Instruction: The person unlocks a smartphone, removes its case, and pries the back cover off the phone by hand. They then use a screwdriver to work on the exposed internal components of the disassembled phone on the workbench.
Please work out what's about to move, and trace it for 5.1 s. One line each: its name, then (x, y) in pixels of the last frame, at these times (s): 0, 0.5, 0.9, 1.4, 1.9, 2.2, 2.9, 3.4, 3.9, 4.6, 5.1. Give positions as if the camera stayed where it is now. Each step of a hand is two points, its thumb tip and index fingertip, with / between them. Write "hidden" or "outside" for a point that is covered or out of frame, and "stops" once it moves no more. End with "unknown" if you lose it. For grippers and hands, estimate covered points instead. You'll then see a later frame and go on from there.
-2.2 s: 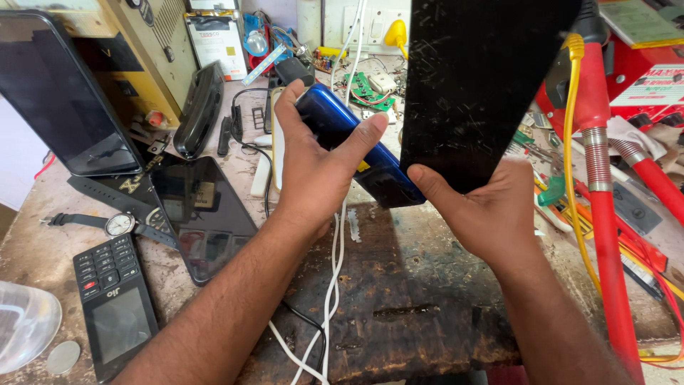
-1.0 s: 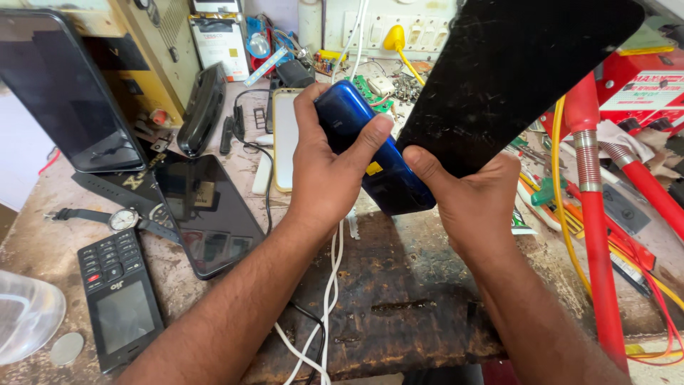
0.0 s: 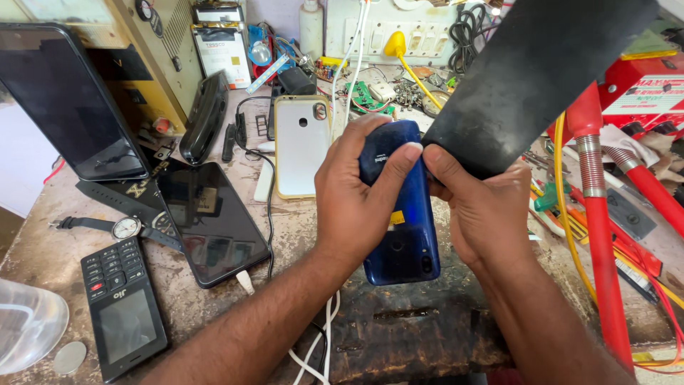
blue smartphone body: (399, 203) (407, 224) (373, 188) (356, 177) (372, 152) (369, 156) (368, 164) (385, 159) (387, 157) (382, 136) (383, 138)
blue phone back cover with black inner side: (398, 203) (406, 223) (371, 188) (349, 179) (365, 152) (361, 154) (363, 164) (378, 159) (376, 158) (380, 138) (383, 138)
thin black plastic sheet: (534, 75) (572, 81) (481, 102) (385, 142) (396, 126) (392, 129) (395, 133) (403, 130) (411, 130) (546, 55) (567, 78)
left hand: (414, 147)/(384, 116) (452, 205)/(397, 150) (345, 107)/(353, 113) (361, 121)/(325, 105) (379, 162)/(325, 57) (374, 166)/(329, 60) (364, 170)/(347, 59) (420, 170)/(365, 68) (409, 160)/(372, 58) (401, 170)/(358, 53) (393, 169)/(360, 57)
right hand: (432, 153)/(448, 141) (481, 127)/(489, 118) (427, 162)/(424, 152) (393, 216)/(375, 199) (395, 206)/(389, 180) (388, 215)/(386, 180) (383, 226)/(379, 179) (388, 207)/(399, 198) (393, 207)/(388, 195) (475, 152)/(614, 84) (481, 146)/(592, 87)

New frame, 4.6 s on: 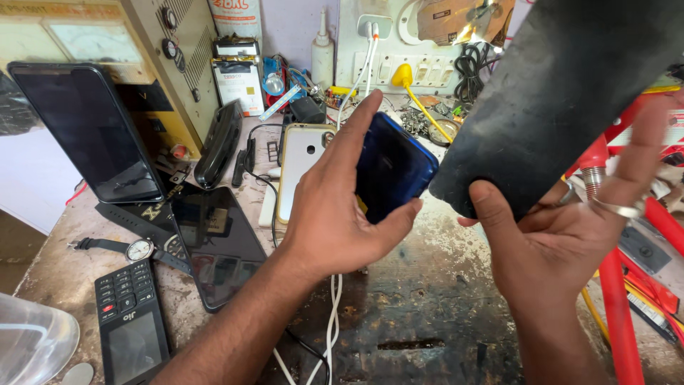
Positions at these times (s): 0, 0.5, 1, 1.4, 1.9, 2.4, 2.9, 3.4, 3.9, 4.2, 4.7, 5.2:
blue smartphone body: (391, 171) (392, 173) (398, 177) (407, 184) (406, 192) (405, 194) (407, 195) (411, 208) (413, 213) (413, 216) (409, 214) (408, 212)
blue phone back cover with black inner side: (389, 173) (392, 173) (398, 177) (404, 186) (404, 194) (403, 196) (404, 197) (411, 211) (413, 215) (413, 218) (409, 216) (408, 212)
thin black plastic sheet: (556, 96) (577, 119) (568, 146) (578, 157) (577, 186) (579, 197) (577, 199) (589, 113) (586, 134) (580, 164) (578, 146) (540, 110)
left hand: (409, 205)/(368, 93) (402, 203)/(370, 97) (409, 206)/(374, 102) (422, 214)/(378, 111) (429, 214)/(374, 124) (433, 219)/(369, 131) (432, 217)/(374, 134) (424, 234)/(412, 141) (427, 242)/(410, 140) (425, 248)/(410, 143) (426, 241)/(410, 140) (418, 248)/(410, 143)
right hand: (485, 189)/(627, 127) (491, 184)/(604, 128) (455, 195)/(484, 165) (461, 192)/(516, 148) (479, 192)/(528, 174) (476, 197)/(510, 181) (481, 202)/(516, 186) (472, 194)/(491, 186) (465, 193)/(488, 169) (460, 194)/(482, 178) (463, 188)/(480, 171) (455, 190)/(468, 167)

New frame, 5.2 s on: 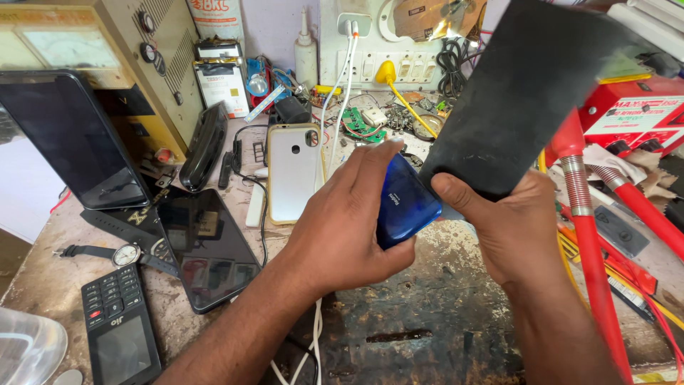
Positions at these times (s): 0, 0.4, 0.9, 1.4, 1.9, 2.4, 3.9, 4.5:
blue smartphone body: (393, 207) (388, 204) (389, 204) (383, 209) (384, 207) (383, 213) (391, 212) (396, 226)
blue phone back cover with black inner side: (393, 207) (388, 204) (389, 204) (383, 209) (384, 207) (383, 213) (391, 212) (396, 226)
thin black plastic sheet: (518, 102) (515, 117) (525, 110) (492, 127) (517, 117) (498, 127) (513, 115) (485, 124)
left hand: (405, 242)/(392, 138) (403, 237)/(366, 153) (404, 238)/(371, 151) (395, 246)/(375, 148) (399, 243)/(375, 150) (396, 242)/(381, 151) (406, 247)/(382, 158) (408, 264)/(393, 165)
right hand: (439, 184)/(451, 161) (435, 180)/(455, 151) (435, 182)/(457, 151) (436, 191)/(442, 168) (431, 186)/(454, 157) (435, 189)/(442, 170) (428, 185)/(446, 172) (435, 186)/(437, 167)

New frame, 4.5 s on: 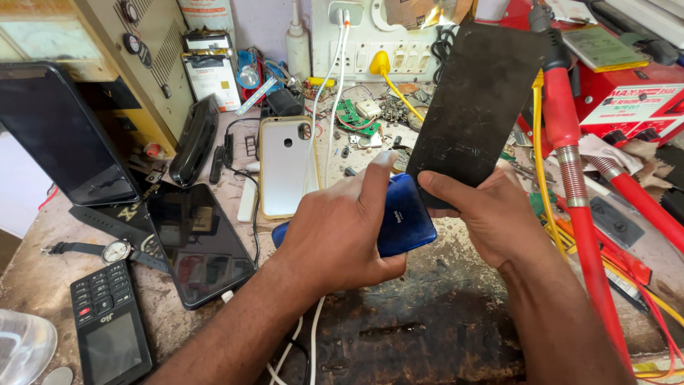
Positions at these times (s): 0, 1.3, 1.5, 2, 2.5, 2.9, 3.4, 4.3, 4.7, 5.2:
blue smartphone body: (387, 219) (371, 190) (356, 160) (312, 169) (317, 171) (324, 173) (331, 183) (342, 185) (351, 189) (361, 194)
blue phone back cover with black inner side: (387, 219) (371, 192) (356, 163) (313, 176) (320, 181) (321, 179) (329, 191) (341, 191) (350, 194) (357, 199)
thin black plastic sheet: (476, 115) (544, 90) (567, 96) (512, 143) (469, 197) (473, 171) (442, 137) (453, 135) (453, 112) (466, 109)
left hand: (399, 258)/(383, 158) (393, 242)/(366, 100) (325, 112)/(224, 104) (306, 120)/(254, 120) (309, 128)/(250, 119) (328, 135)/(264, 124) (329, 145)/(279, 126) (345, 151)/(290, 129) (356, 146)/(303, 128) (350, 137)/(320, 130)
right hand: (426, 179)/(429, 160) (443, 165)/(459, 140) (443, 158)/(470, 135) (388, 202)/(394, 196) (392, 199)/(408, 179) (390, 200)/(405, 179) (383, 215)/(394, 191) (380, 200)/(392, 181) stops

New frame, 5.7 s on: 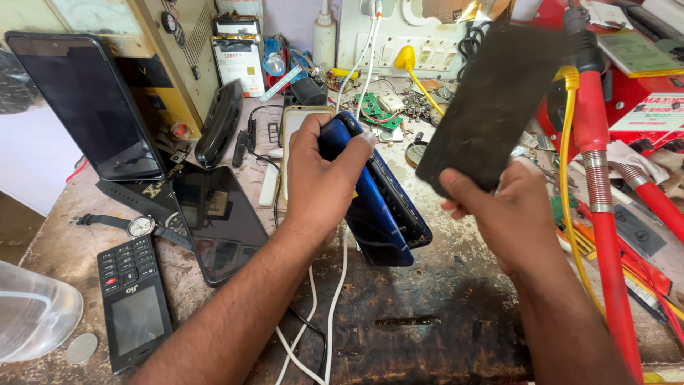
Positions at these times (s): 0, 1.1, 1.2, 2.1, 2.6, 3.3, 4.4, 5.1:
blue smartphone body: (391, 190) (388, 160) (385, 160) (459, 110) (358, 153) (306, 110) (315, 120) (312, 124)
blue phone back cover with black inner side: (366, 198) (324, 189) (320, 186) (341, 167) (402, 198) (422, 166) (409, 173) (393, 189)
thin black plastic sheet: (492, 107) hidden hidden (393, 143) stops
small silvery razor blade strip: (359, 238) (359, 238) (359, 238) (359, 238) (359, 238) (359, 238) (358, 228) (389, 169)
left hand: (369, 138)/(349, 129) (304, 113)/(329, 78) (297, 111)/(329, 75) (313, 124)/(297, 74) (312, 116)/(340, 116) (248, 82)/(285, 72) (264, 89)/(293, 82) (264, 90)/(293, 86)
right hand: (444, 173)/(449, 157) (430, 189)/(420, 174) (432, 188)/(421, 171) (496, 148)/(481, 136) (418, 179)/(407, 171) (448, 183)/(465, 168) (360, 250)/(366, 215) (379, 222)/(411, 182)

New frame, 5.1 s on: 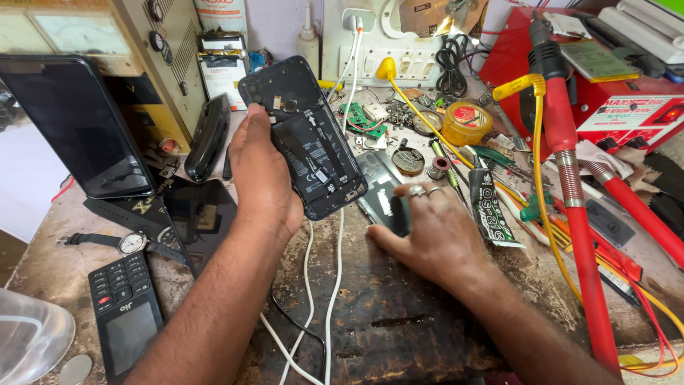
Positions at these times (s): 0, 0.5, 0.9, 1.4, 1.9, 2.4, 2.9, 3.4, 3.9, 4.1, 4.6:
blue smartphone body: (303, 138) (369, 166) (407, 220) (415, 285) (403, 242) stops
blue phone back cover with black inner side: (385, 198) (379, 185) (373, 172) stops
green precision screwdriver: (444, 163) (444, 163) (444, 163) (444, 163) (444, 163) (425, 168) (407, 172) (404, 154) (401, 172) (406, 178) (397, 203)
left hand: (254, 106)/(283, 101) (328, 132)/(354, 128) (373, 180)/(377, 168) (360, 204)/(357, 192) (362, 298)/(363, 214) (363, 280)/(360, 210) (354, 277)/(362, 209) (367, 231)/(357, 213) (368, 232)/(358, 212) (370, 235)/(360, 213) (366, 250)/(358, 212)
right hand: (373, 231)/(402, 190) (406, 194)/(392, 180) (435, 245)/(427, 204) (443, 335)/(436, 253) (464, 184)/(466, 177) (439, 142)/(440, 123) (420, 162)/(432, 143) (399, 175)/(427, 128) (402, 193)/(426, 143) (410, 198)/(433, 146) (402, 229)/(421, 181)

